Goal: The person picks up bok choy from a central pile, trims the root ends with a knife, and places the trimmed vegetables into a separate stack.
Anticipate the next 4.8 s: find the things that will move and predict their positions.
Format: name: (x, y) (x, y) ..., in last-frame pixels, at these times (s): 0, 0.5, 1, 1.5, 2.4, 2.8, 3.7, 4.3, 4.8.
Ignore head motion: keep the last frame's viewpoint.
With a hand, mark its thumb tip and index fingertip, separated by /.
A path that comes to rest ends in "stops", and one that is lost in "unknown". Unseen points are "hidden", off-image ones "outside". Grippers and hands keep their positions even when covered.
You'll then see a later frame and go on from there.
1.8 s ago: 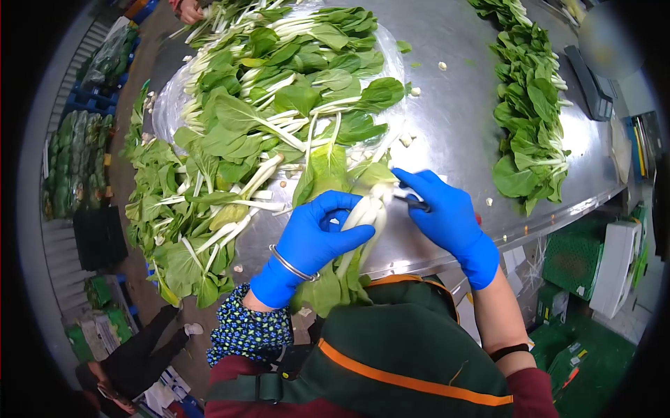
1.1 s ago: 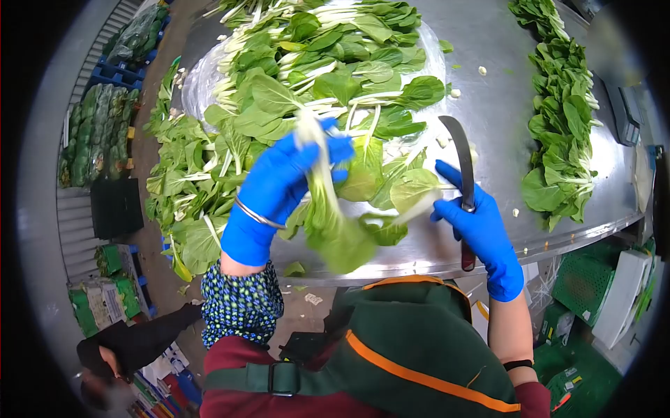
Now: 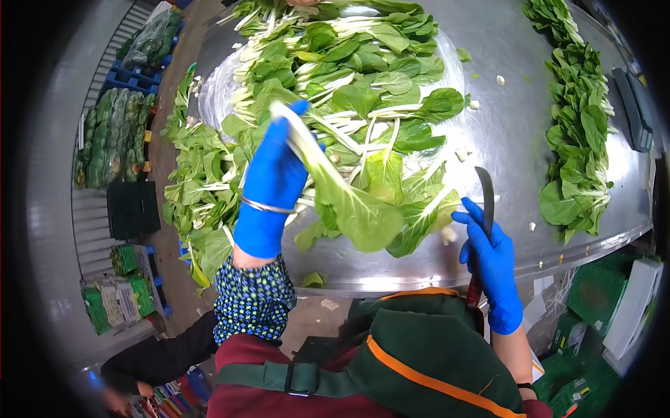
curved knife with red handle: (485, 228) (418, 220) (465, 207) (461, 226) (462, 220) (441, 231) (430, 217) (444, 220) (507, 236)
bunch of bok choy: (337, 188) (396, 260) (308, 108) (330, 179) (370, 266) (380, 278) (366, 264) (371, 250) (322, 88)
left hand: (275, 128)/(301, 108) (411, 247)/(408, 231) (344, 123)/(335, 94) (342, 138)/(337, 128) (403, 264)/(404, 242) (404, 276)/(410, 239) (390, 262)/(390, 234) (391, 254)/(388, 197) (333, 79)/(326, 72)
right hand: (472, 228)/(465, 205) (440, 232)/(418, 198) (436, 218)/(442, 191) (450, 232)/(437, 226) (428, 248)/(428, 216) (413, 260)/(413, 245) (447, 232)/(439, 204) (411, 248)/(407, 242) (490, 236)/(480, 233)

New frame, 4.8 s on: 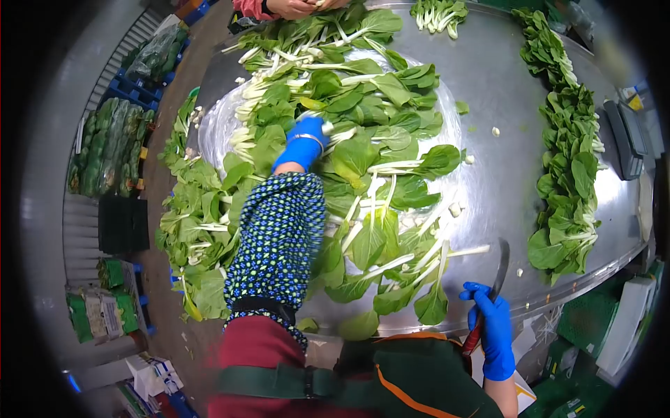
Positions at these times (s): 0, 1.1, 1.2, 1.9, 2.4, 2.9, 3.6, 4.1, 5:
curved knife with red handle: (494, 291) (451, 300) (450, 305) (491, 300) (473, 308) (400, 329) (426, 330) (442, 302) (430, 309)
bunch of bok choy: (325, 141) (335, 154) (336, 155) (245, 296) (305, 244) (361, 355) (364, 352) (374, 313) (376, 338)
large handful of loose bok choy: (356, 141) (369, 144) (372, 142) (383, 218) stops
left hand: (336, 132)/(329, 124) (346, 155)/(343, 144) (342, 152)/(339, 141) (251, 287)/(237, 277) (308, 236)/(305, 227) (388, 351)/(392, 327) (394, 345)/(398, 319) (379, 313)/(384, 292) (396, 335)/(399, 321)
right hand: (478, 292)/(469, 288) (440, 312)/(435, 302) (440, 313)/(436, 303) (478, 299)/(470, 294) (458, 312)/(453, 301) (420, 324)/(410, 304) (401, 342)/(404, 327) (427, 313)/(425, 296) (408, 332)/(412, 313)

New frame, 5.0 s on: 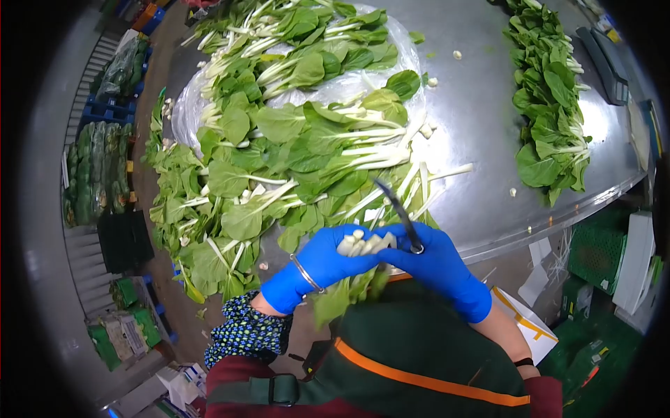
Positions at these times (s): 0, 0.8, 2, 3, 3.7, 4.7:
curved knife with red handle: (408, 225) (432, 223) (452, 210) (463, 192) (503, 181) (532, 197)
bunch of bok choy: (354, 266) (374, 227) (377, 213) (345, 204) (297, 197) (433, 191)
left hand: (374, 259)/(377, 244) (395, 219)/(393, 177) (393, 185)/(389, 172) (284, 148)/(304, 119) (291, 162)/(289, 141) (465, 178)/(466, 135)
right hand: (388, 254)/(390, 234) (438, 231)/(439, 200) (435, 226)/(430, 213) (438, 200)/(426, 193) (466, 198)/(464, 180) (514, 204)/(508, 174)

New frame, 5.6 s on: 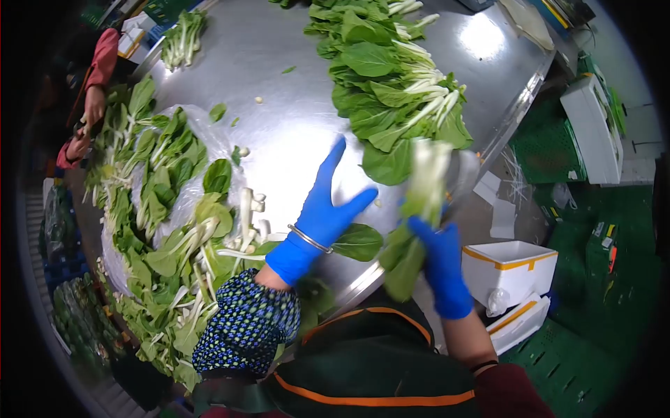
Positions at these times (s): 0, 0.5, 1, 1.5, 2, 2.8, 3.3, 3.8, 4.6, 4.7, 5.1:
curved knife with red handle: (461, 183) (488, 189) (286, 285) (239, 326) (267, 287) (253, 309) (244, 299) (268, 276) (295, 164) (319, 134) (308, 151)
bunch of bok choy: (419, 214) (457, 161) stops
bunch of bok choy: hidden hidden (183, 272) (228, 332) (245, 328) (199, 328) (236, 348) (218, 332) (217, 337) (224, 348) (220, 346)
left hand: (371, 192)/(344, 146) (241, 354)/(232, 341) (187, 260)/(175, 245) (243, 342)/(223, 321) (203, 311)/(182, 298) (210, 332)/(196, 310) (232, 333)/(233, 314) (179, 306)/(188, 282) (221, 327)/(209, 319) (227, 335)/(218, 327) (228, 336)/(229, 327)
right hand: (410, 222)/(413, 208) (489, 162)/(486, 154) (279, 298)/(278, 295) (257, 320)/(230, 311) (257, 318)/(262, 306) (265, 316)/(243, 298) (241, 330)/(240, 306) (249, 288)/(248, 278) (291, 184)/(295, 166) (320, 136)/(320, 115) (293, 188)/(288, 170)

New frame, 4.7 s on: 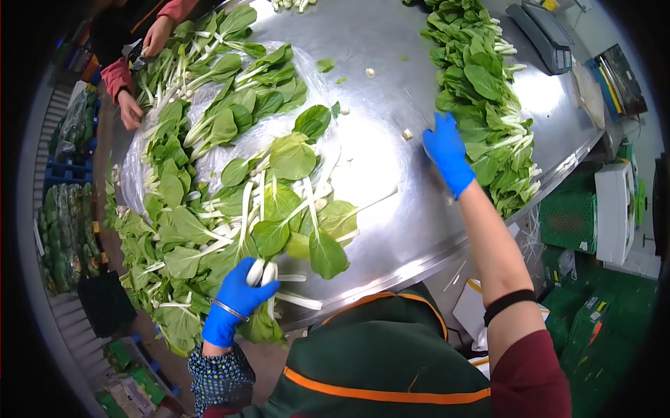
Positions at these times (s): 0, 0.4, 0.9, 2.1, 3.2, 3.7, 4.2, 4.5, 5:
curved knife with red handle: (427, 123) (418, 133) (404, 147) (412, 104) (328, 237) (324, 249) (408, 209) (356, 221) (377, 252)
bunch of bok choy: (264, 298) (265, 303) (194, 199) (246, 256) (309, 285) (186, 213) (176, 174) (111, 248) (176, 284)
large handful of loose bok choy: hidden hidden (171, 164) (171, 164) (171, 164) (171, 164) (171, 160) (107, 188) (210, 215)
small bok choy sprig: hidden hidden (417, 118) (424, 97) (421, 111) stops
left hand: (276, 283)/(263, 272) (275, 285)/(278, 276) (188, 182)/(184, 168) (245, 234)/(240, 232) (288, 289)/(288, 267) (180, 200)/(165, 185) (167, 167)/(160, 162) (81, 210)/(78, 198) (163, 258)/(158, 253)
right hand: (428, 126)/(434, 108) (393, 159)/(390, 142) (392, 157)/(388, 147) (411, 116)/(415, 105) (325, 254)/(303, 212) (306, 260)/(323, 210) (392, 213)/(398, 181) (342, 234)/(337, 206) (363, 258)/(355, 255)

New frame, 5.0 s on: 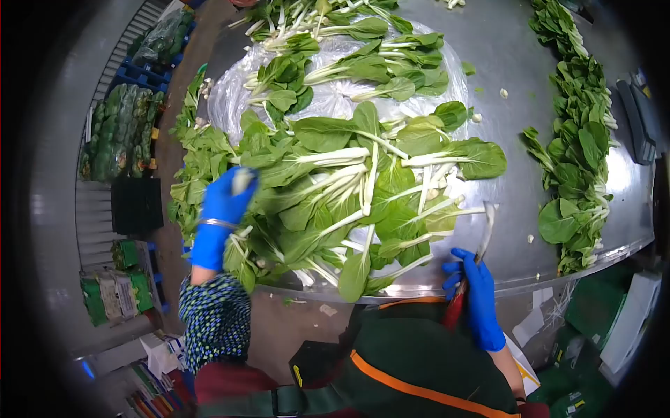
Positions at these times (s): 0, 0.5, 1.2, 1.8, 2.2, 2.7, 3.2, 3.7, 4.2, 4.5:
curved knife with red handle: (478, 258) (406, 249) (431, 252) (454, 232) (487, 253) (498, 227) (560, 251) (563, 277) (521, 257) (480, 254)
bunch of bok choy: (243, 214) (343, 251) (312, 235) (314, 223) (359, 219) (409, 251) (526, 192) (588, 213) stops
left hand: (251, 182)/(248, 175) (364, 241)/(353, 196) (323, 232)/(325, 201) (228, 183)/(251, 132) (342, 153)/(351, 131) (468, 229)/(462, 193) (612, 179)/(598, 162) (574, 128)/(573, 115) (304, 279)/(321, 259) (302, 204)/(295, 194)
right hand: (467, 258)/(455, 253) (418, 264)/(415, 231) (409, 267)/(413, 239) (431, 238)/(426, 222) (450, 265)/(443, 250) (476, 251)/(473, 225) (555, 243)/(548, 235) (557, 271)/(552, 265) (506, 261)/(500, 252) (463, 262)/(454, 255)

